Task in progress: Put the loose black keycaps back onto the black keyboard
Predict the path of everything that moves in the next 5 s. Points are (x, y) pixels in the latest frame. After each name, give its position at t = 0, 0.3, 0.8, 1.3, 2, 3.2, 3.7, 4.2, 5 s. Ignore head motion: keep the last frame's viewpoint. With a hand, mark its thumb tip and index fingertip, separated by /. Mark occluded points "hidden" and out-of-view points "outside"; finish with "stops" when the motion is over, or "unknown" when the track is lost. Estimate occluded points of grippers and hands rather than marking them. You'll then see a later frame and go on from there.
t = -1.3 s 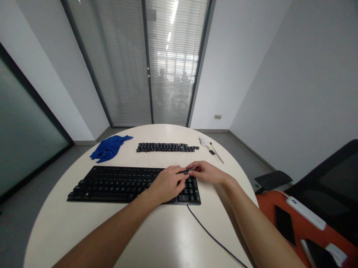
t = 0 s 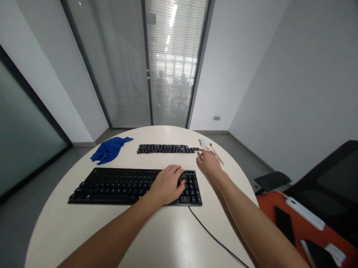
black keycap: (198, 150) (197, 150) (200, 158) (190, 173) (186, 174) (183, 175) (185, 173) (185, 175) hidden
right hand: (199, 157)/(200, 150) (198, 151)/(199, 147) (202, 158)/(203, 159) (190, 177)/(187, 174) (189, 178)/(183, 175) (188, 179)/(181, 178) (187, 173)/(184, 171) (185, 175)/(181, 172) (200, 157)/(199, 151)

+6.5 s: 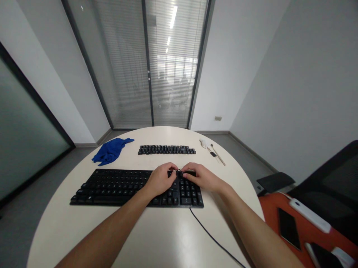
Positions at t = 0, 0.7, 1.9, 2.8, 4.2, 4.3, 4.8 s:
black keyboard: (138, 188) (138, 188) (138, 188) (138, 188) (157, 184) stops
left hand: (175, 171)/(178, 171) (178, 177)/(181, 176) (178, 184)/(184, 182) (174, 182)/(183, 181) (180, 187)/(182, 171) (181, 188)/(183, 172) (183, 187)/(180, 168)
right hand: (184, 174)/(181, 174) (185, 179)/(180, 176) (187, 171)/(185, 174) (183, 175)/(184, 174) (193, 176)/(191, 166) (195, 175)/(194, 169) (194, 154)/(194, 150)

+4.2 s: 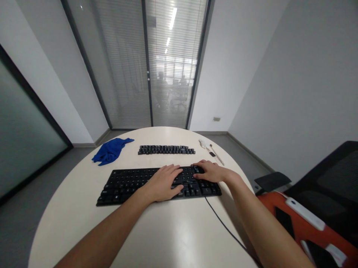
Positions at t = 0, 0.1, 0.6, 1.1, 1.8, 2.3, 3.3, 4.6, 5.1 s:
black keycap: (194, 153) (194, 153) (194, 152) (194, 160) (195, 169) (194, 171) (194, 171) (194, 174) hidden
left hand: (182, 186)/(184, 171) (182, 188)/(184, 172) (184, 187)/(181, 168) (184, 187)/(182, 168) (184, 188)/(186, 172) (183, 188)/(190, 175) (187, 192)/(192, 175) (194, 200)/(194, 179) (196, 199)/(194, 175)
right hand: (194, 176)/(192, 166) (196, 175)/(195, 169) (195, 155)/(195, 150) (195, 161)/(196, 161) (197, 177)/(196, 175) (197, 178)/(195, 175) (196, 172)/(192, 173) (194, 175)/(191, 166) (198, 158)/(196, 160)

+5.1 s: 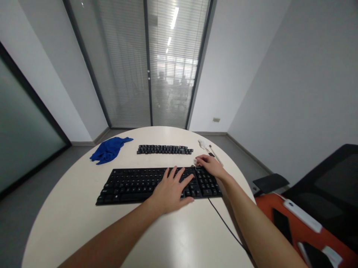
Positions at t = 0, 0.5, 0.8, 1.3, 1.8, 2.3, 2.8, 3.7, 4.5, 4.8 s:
black keycap: (190, 153) (190, 152) (191, 153) (196, 159) (189, 173) (190, 175) (189, 174) (190, 176) hidden hidden
right hand: (197, 159)/(195, 161) (192, 155)/(191, 151) (193, 155)/(191, 153) (197, 161)/(196, 160) (192, 178)/(189, 175) (191, 179)/(189, 176) (189, 173)/(187, 168) (191, 176)/(187, 168) (190, 157)/(190, 151) (188, 155)/(188, 152)

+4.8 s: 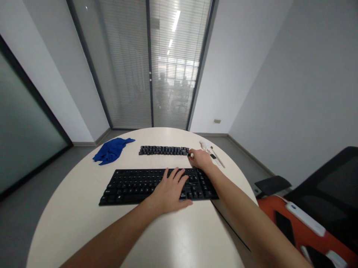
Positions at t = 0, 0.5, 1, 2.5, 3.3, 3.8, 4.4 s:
black keycap: (189, 155) (192, 165) (188, 172) (186, 175) (186, 175) (187, 176) hidden
left hand: (192, 202)/(189, 177) (193, 197)/(189, 176) (187, 194)/(188, 175) unknown
right hand: (190, 156)/(190, 153) (192, 163)/(192, 164) (189, 179)/(188, 177) (187, 175)/(185, 170) (187, 175)/(185, 170) (187, 176)/(185, 170) (195, 158)/(195, 149)

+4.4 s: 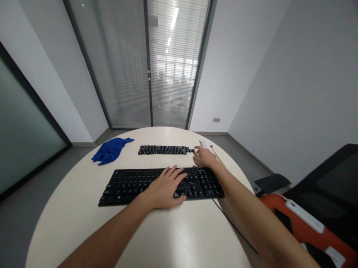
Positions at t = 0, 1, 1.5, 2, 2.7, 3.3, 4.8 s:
black keycap: (194, 151) (196, 165) (194, 170) (194, 171) (193, 169) (192, 170) hidden
right hand: (195, 157)/(195, 148) (198, 168)/(195, 166) (196, 173)/(194, 171) (195, 174)/(192, 172) (193, 170)/(192, 168) (192, 171)/(192, 168) (193, 158)/(193, 159)

